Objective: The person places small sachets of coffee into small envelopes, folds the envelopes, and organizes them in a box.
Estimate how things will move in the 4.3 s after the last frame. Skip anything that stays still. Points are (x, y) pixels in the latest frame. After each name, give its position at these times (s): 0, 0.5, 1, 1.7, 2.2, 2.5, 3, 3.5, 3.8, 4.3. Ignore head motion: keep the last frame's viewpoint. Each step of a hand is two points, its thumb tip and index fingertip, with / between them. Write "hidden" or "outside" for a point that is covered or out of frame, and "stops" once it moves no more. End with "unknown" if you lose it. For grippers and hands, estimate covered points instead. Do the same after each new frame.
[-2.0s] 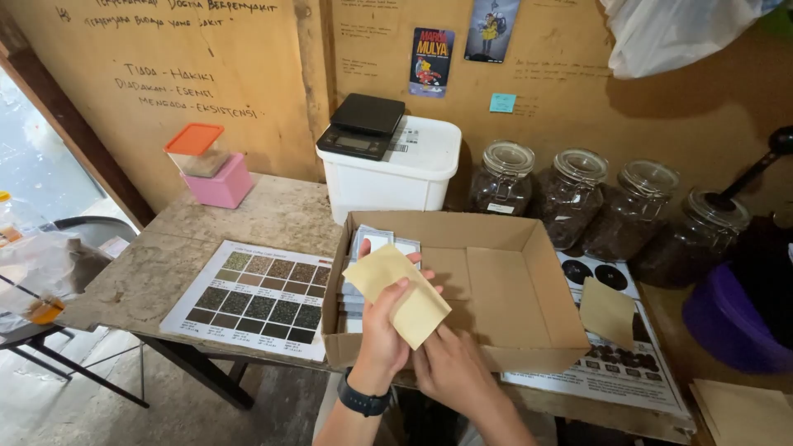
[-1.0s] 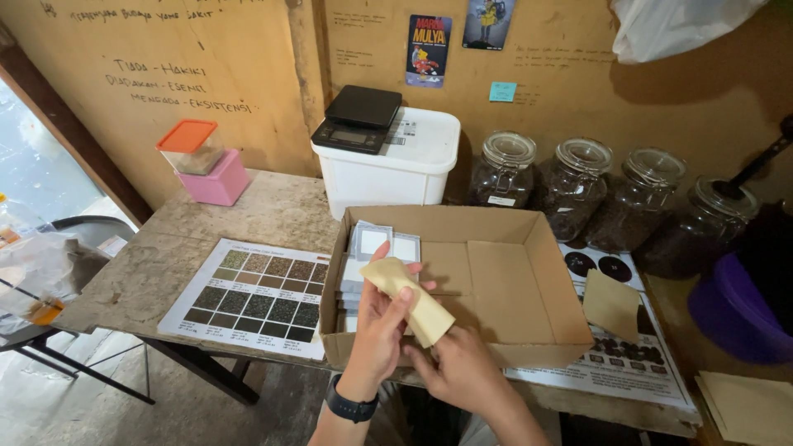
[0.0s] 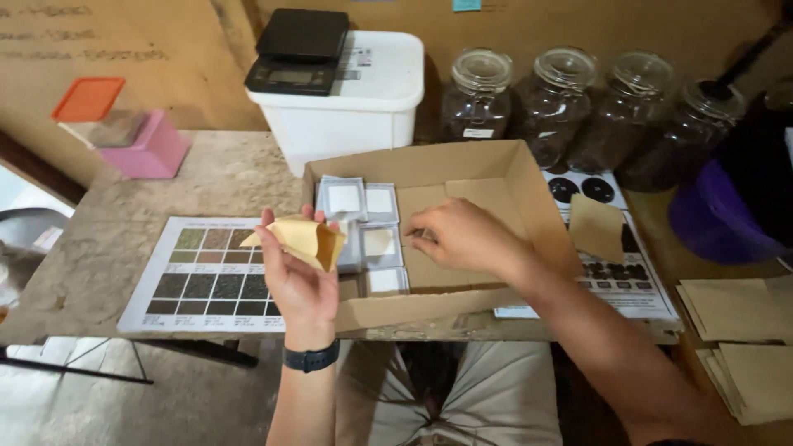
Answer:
kraft paper envelope: (297, 242) (295, 238) (294, 235) (298, 230) (303, 226) (302, 225) (315, 223) (320, 224) (325, 225) (327, 229)
white coffee sachet: (387, 280) (376, 275) (374, 265) (387, 192) (375, 211) (374, 210) (375, 220) (371, 220) hidden hidden
left hand: (257, 231)/(269, 211) (250, 231)/(260, 208) (251, 230)/(260, 205) (260, 222)/(261, 209) (273, 222)/(272, 215) (274, 223)/(269, 215) (306, 219)/(274, 211) (307, 222)/(281, 212) (311, 222)/(289, 208) (309, 225)/(300, 206)
right hand: (417, 239)/(408, 239) (385, 289)/(375, 261) (388, 280)/(383, 256) (387, 198)/(382, 191) (377, 220)/(376, 212) (373, 215)/(373, 219) (372, 216)/(364, 218) (379, 212)/(371, 221) (375, 215)/(374, 228) (369, 253)/(359, 242)

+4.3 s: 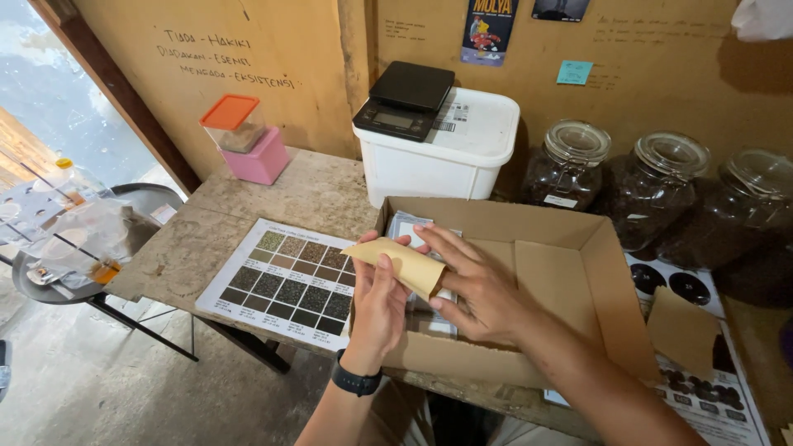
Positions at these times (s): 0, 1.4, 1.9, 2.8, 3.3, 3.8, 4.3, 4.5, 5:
kraft paper envelope: (396, 264) (441, 261) (500, 212) outside outside stops
left hand: (381, 255)/(375, 236) (428, 253)/(438, 263) (439, 272)/(442, 278) (439, 275)/(430, 282) (454, 287)/(448, 289) (456, 292)/(451, 293) stops
right hand: (432, 297)/(424, 283) (451, 258)/(454, 261) (531, 236)/(533, 256) outside outside (694, 361)/(681, 358) (689, 351)/(682, 340) (688, 351)/(683, 340) (725, 358)/(714, 350)

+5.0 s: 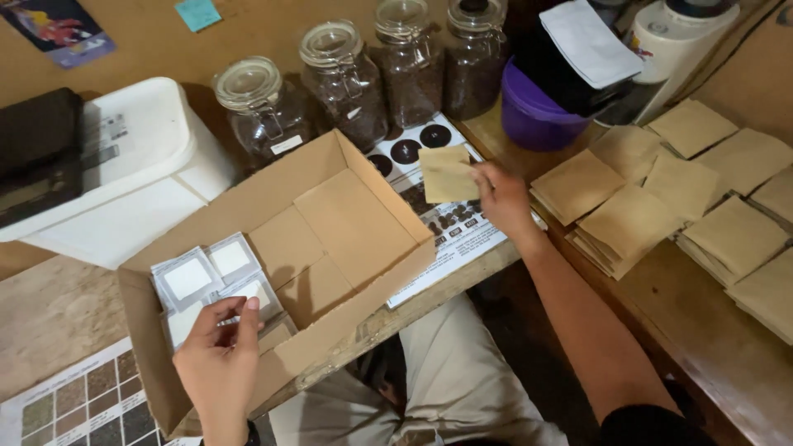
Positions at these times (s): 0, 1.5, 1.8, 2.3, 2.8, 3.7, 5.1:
kraft paper envelope: (449, 175) (278, 263) (273, 260) (272, 264) (233, 301) (235, 307) (186, 317)
left hand: (250, 302)/(249, 307) (249, 312)/(263, 313) (237, 310)/(252, 307) (234, 312)/(241, 305) (246, 327)/(239, 325) (247, 321)/(250, 323) (208, 330)/(214, 328)
right hand: (476, 173)/(472, 171) (313, 242)/(305, 239) (311, 249)/(303, 230) (319, 245)/(317, 218) (261, 308)/(246, 293) (264, 321)/(256, 310) (242, 312)/(228, 310)

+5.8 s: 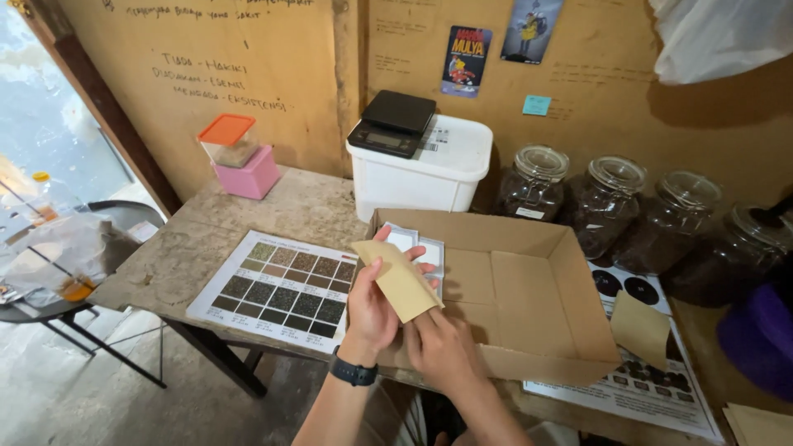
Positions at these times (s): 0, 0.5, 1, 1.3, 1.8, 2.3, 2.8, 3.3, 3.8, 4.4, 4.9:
kraft paper envelope: (398, 280) (397, 283) (405, 283) (412, 282) (415, 282) (372, 253) (372, 251) (372, 248) (357, 246) (373, 247) (382, 245)
white coffee sachet: hidden hidden hidden hidden hidden (422, 321) (424, 310) (433, 295) (444, 236) stops
left hand: (379, 259)/(391, 228) (387, 266)/(392, 227) (397, 269)/(400, 231) (404, 272)/(400, 231) (404, 269)/(398, 226) (337, 242)/(341, 221) (337, 240)/(340, 227) (342, 235)/(345, 221) (337, 241)/(311, 235) (358, 242)/(340, 231) (373, 243)/(347, 233)
right hand: (411, 322)/(407, 309) (406, 329)/(406, 318) (410, 319)/(412, 302) (416, 315)/(430, 307) (417, 317)/(431, 290) (464, 263)/(457, 255) (423, 323)/(418, 300) (431, 317)/(426, 297) (438, 251)/(439, 236) (442, 246)/(428, 242) (451, 242)/(432, 240)

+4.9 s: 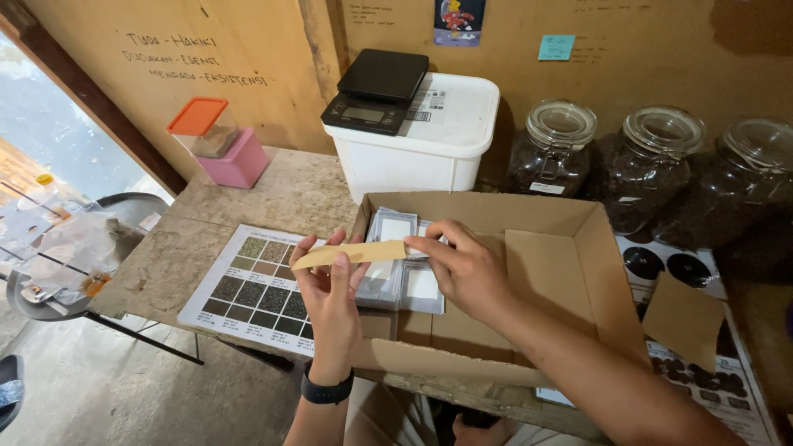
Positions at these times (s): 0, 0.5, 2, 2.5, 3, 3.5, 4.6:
kraft paper envelope: (352, 254) (352, 255) (355, 255) (351, 257) (356, 255) (354, 259) (409, 253)
left hand: (338, 256)/(312, 242) (341, 256)/(316, 243) (344, 257)/(321, 243) (337, 258)/(314, 244) (343, 259)/(324, 244) (332, 259)/(324, 243) (419, 286)/(405, 275)
right hand: (434, 246)/(409, 247) (430, 247)/(412, 249) (428, 247)/(418, 248) (427, 251)/(423, 244) (419, 256)/(414, 256) (407, 280)/(394, 262) (421, 242)/(423, 257)

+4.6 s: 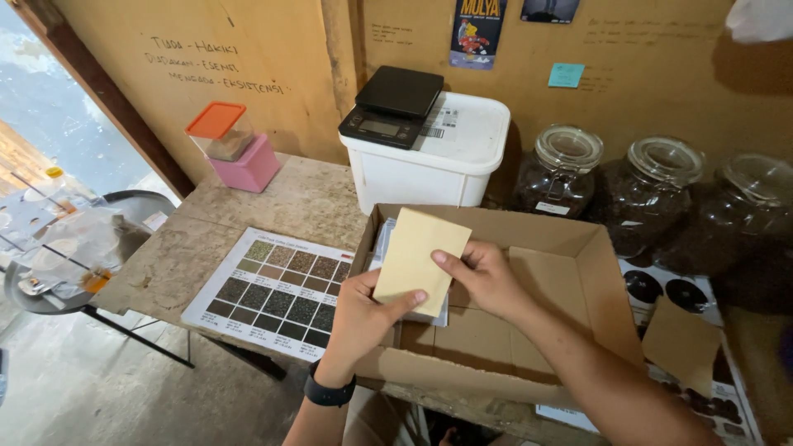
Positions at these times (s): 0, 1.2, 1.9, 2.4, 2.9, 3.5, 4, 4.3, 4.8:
kraft paper envelope: (421, 261) outside outside outside outside outside outside hidden hidden
left hand: (429, 295)/(415, 284) (390, 276)/(387, 278) (375, 234)/(370, 239) (396, 280)/(386, 284) (392, 278)/(385, 280) (417, 306)/(414, 302) (420, 307)/(410, 301) (420, 306)/(414, 298) (432, 304)/(420, 296)
right hand: (433, 252)/(433, 267) outside outside outside outside outside outside/(716, 436) (665, 397)/(672, 369) (708, 420)/(704, 377)

